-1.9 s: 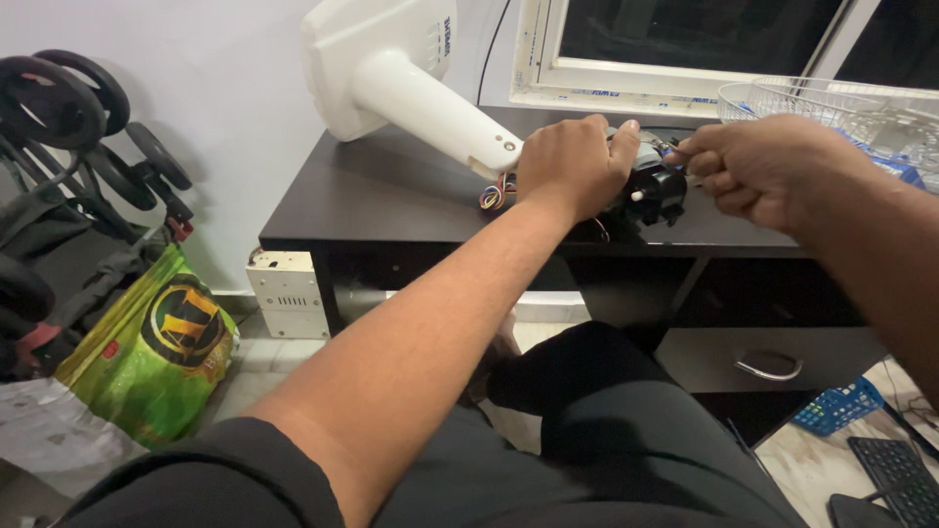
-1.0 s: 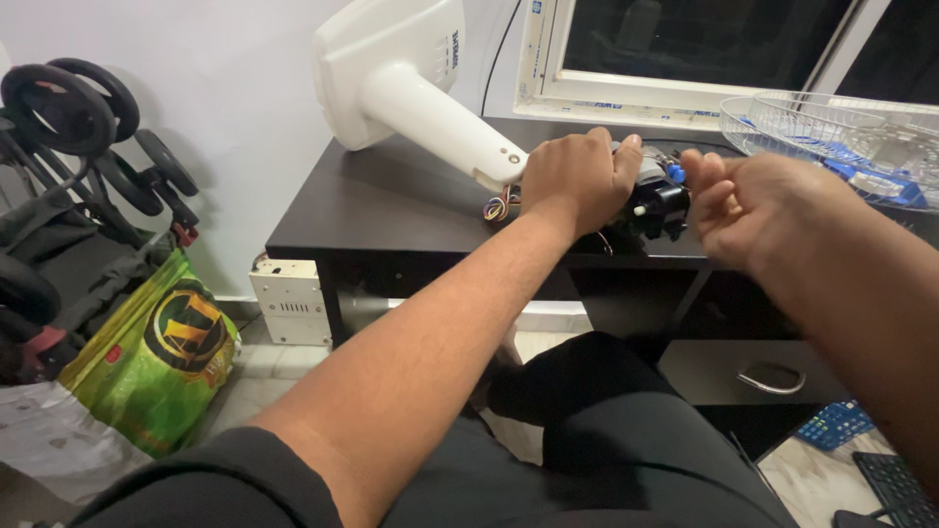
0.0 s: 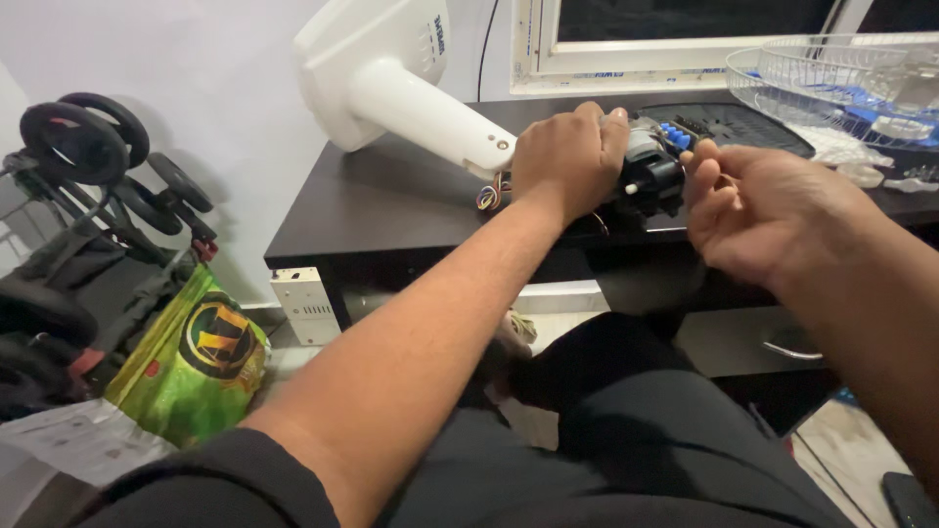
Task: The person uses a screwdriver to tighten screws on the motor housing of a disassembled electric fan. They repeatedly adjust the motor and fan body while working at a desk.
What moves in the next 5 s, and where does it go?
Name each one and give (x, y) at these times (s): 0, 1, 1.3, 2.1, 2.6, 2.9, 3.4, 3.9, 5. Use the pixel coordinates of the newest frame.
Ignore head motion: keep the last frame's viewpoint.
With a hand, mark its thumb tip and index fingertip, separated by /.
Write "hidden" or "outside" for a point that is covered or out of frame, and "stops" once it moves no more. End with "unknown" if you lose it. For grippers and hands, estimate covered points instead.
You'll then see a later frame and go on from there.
thin screwdriver: (676, 150) (677, 152) (678, 152) (684, 136) (675, 132) (680, 135) (698, 140) (701, 158) (695, 144)
left hand: (618, 112)/(599, 144) (618, 112)/(599, 144) (619, 113)/(598, 142) (653, 126)/(598, 135) (658, 134)/(599, 138) (656, 130)/(597, 142) (653, 127)/(598, 141) (637, 122)/(596, 145) (667, 164)/(627, 106)
right hand: (719, 144)/(703, 152) (725, 150)/(700, 158) (723, 147)/(701, 156) (704, 134)/(687, 143) (685, 139)/(702, 151) (704, 145)/(706, 158) (728, 138)/(704, 147) (728, 160)/(714, 157) (710, 143)/(704, 139)

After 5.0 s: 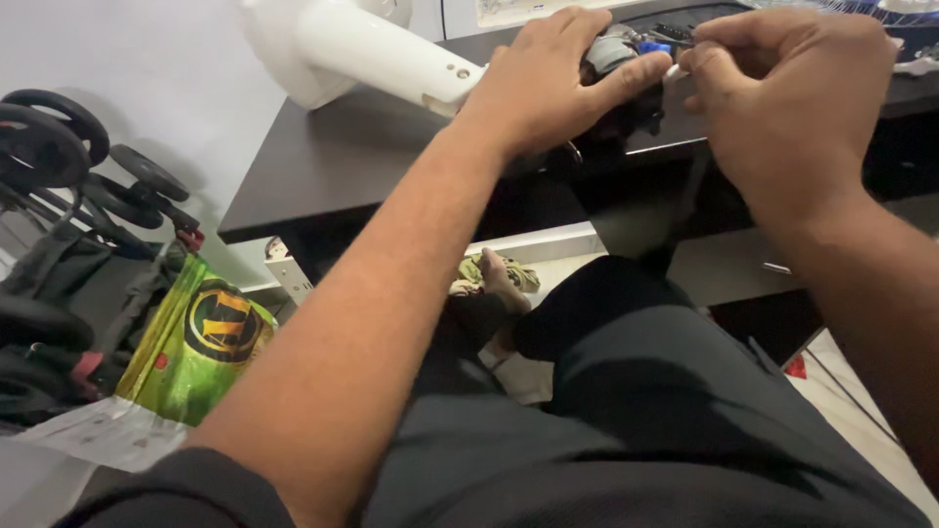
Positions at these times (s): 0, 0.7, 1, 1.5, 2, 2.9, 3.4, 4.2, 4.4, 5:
thin screwdriver: (682, 44) (679, 41) (679, 43) (678, 42) (689, 33) (687, 36) (688, 38) (697, 38) (706, 42) (686, 37)
left hand: (654, 76)/(606, 13) (673, 121)/(617, 12) (678, 121)/(609, 13) (683, 120)/(614, 15) (683, 119)/(612, 15) (685, 117)/(615, 11) (682, 116)/(608, 14) (682, 117)/(611, 18) (680, 114)/(609, 18) (674, 114)/(608, 16)
right hand: (700, 40)/(693, 36) (707, 42)/(707, 38) (695, 48)/(707, 44) (695, 45)/(702, 40) (715, 28)/(719, 42) (713, 39)/(715, 42) (705, 37)/(714, 41) (718, 29)/(714, 25) (735, 40)/(715, 34) (719, 28)/(706, 17)

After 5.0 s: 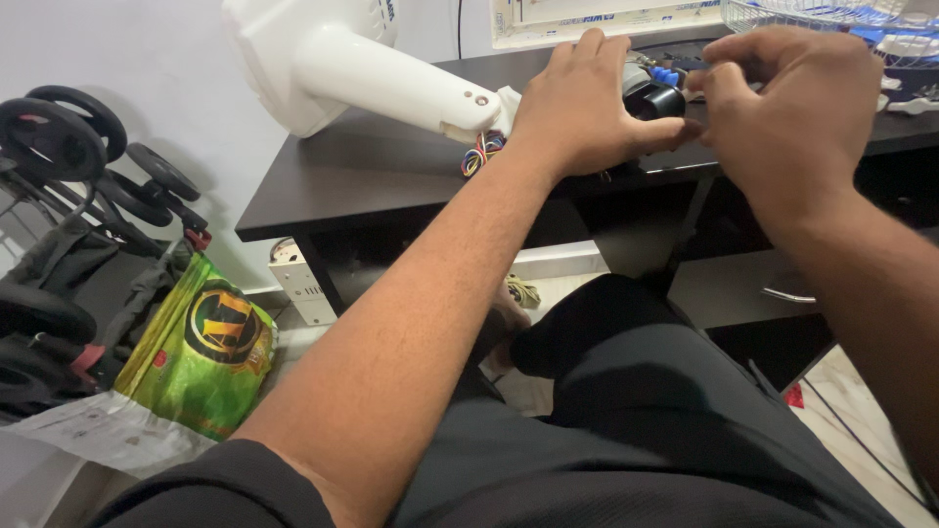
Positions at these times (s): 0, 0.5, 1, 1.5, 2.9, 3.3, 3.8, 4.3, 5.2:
thin screwdriver: (695, 66) (690, 65) (688, 68) (671, 66) (675, 71) (683, 71) (696, 69) (689, 69) (670, 71)
right hand: (727, 60)/(715, 48) (711, 65)/(702, 55) (703, 45)/(718, 47) (690, 71)/(693, 93) (703, 81)/(711, 84) (715, 65)/(727, 53) (725, 71)/(706, 69) (712, 69)/(719, 82) (705, 81)/(693, 79)

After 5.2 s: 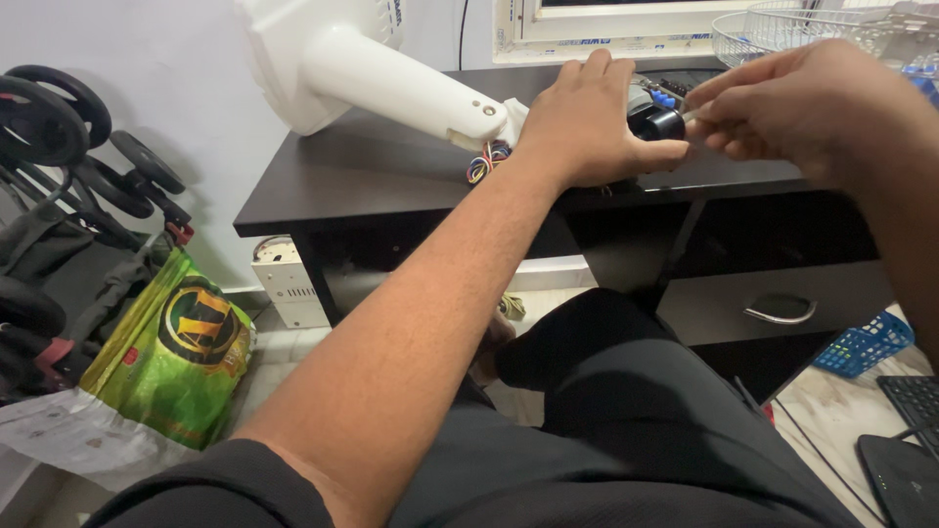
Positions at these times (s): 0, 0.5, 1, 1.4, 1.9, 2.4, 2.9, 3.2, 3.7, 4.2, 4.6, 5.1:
thin screwdriver: (673, 97) (675, 98) (680, 94) (678, 93) (683, 93) (678, 91) (676, 89) (670, 88) (693, 82) (691, 90) (679, 95) (673, 95)
right hand: (707, 108)/(695, 105) (701, 116)/(701, 105) (710, 92)/(710, 95) (705, 90)/(705, 97) (713, 80)/(707, 98) (709, 70)/(702, 95) (693, 95)/(698, 78) (689, 90)/(701, 84) (719, 88)/(715, 79) (709, 86)/(716, 88) (696, 111)/(701, 109) (710, 117)/(702, 101)

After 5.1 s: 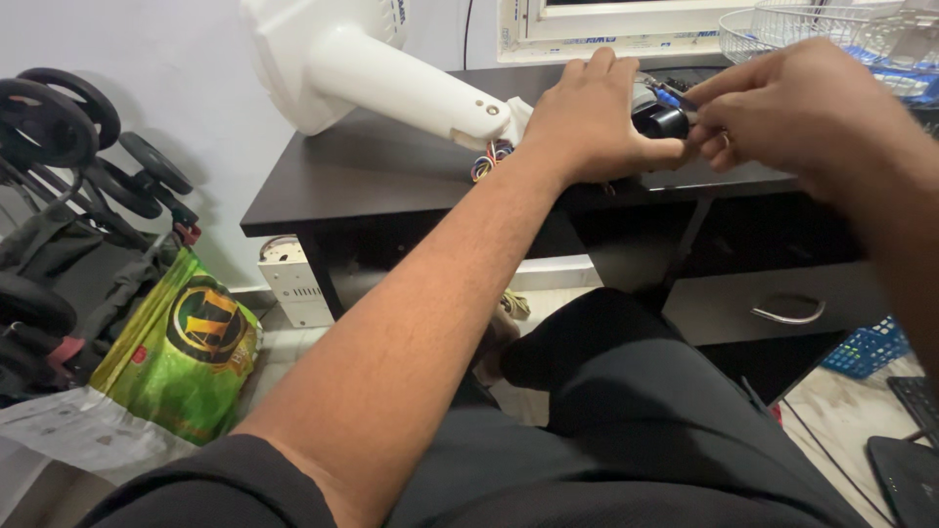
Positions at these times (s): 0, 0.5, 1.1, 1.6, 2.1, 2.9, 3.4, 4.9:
thin screwdriver: (676, 95) (677, 98) (675, 94) (677, 93) (678, 96) (672, 117) (674, 118) (679, 95)
left hand: (675, 156)/(626, 72) (670, 158)/(624, 71) (677, 159)/(625, 69) (671, 160)/(627, 72) (689, 171)/(630, 68) (679, 179)/(633, 59) (671, 172)/(634, 56) (684, 178)/(636, 55)
right hand: (714, 117)/(706, 101) (718, 98)/(693, 100) (701, 91)/(699, 113) (723, 81)/(698, 109) (722, 94)/(693, 102) (724, 123)/(700, 122) (728, 121)/(707, 126) (715, 110)/(717, 126)

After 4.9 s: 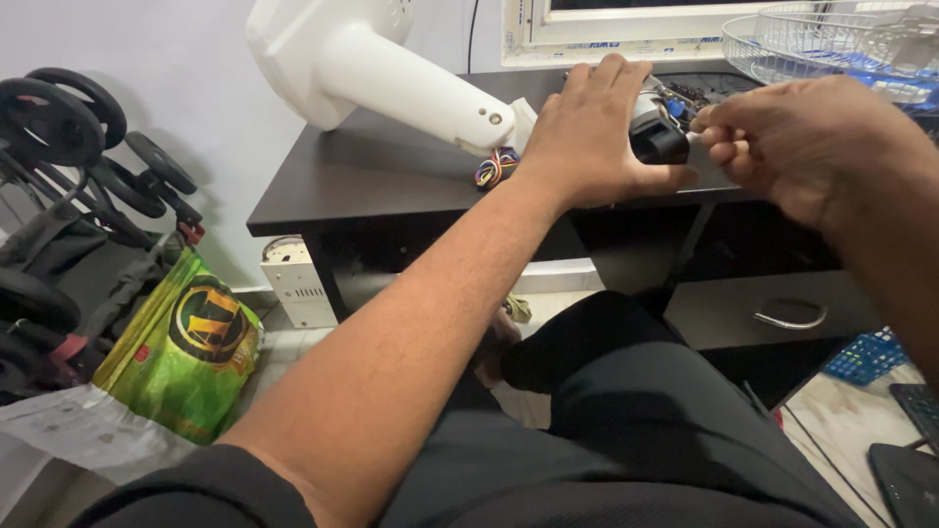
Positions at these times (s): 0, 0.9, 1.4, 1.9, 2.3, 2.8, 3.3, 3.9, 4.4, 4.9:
right hand: (718, 118)/(720, 134) (706, 126)/(702, 141) (703, 127)/(697, 145) (701, 125)/(698, 149) (702, 124)/(701, 150) (691, 132)/(692, 145) (701, 122)/(700, 140) (696, 131)/(697, 146) stops

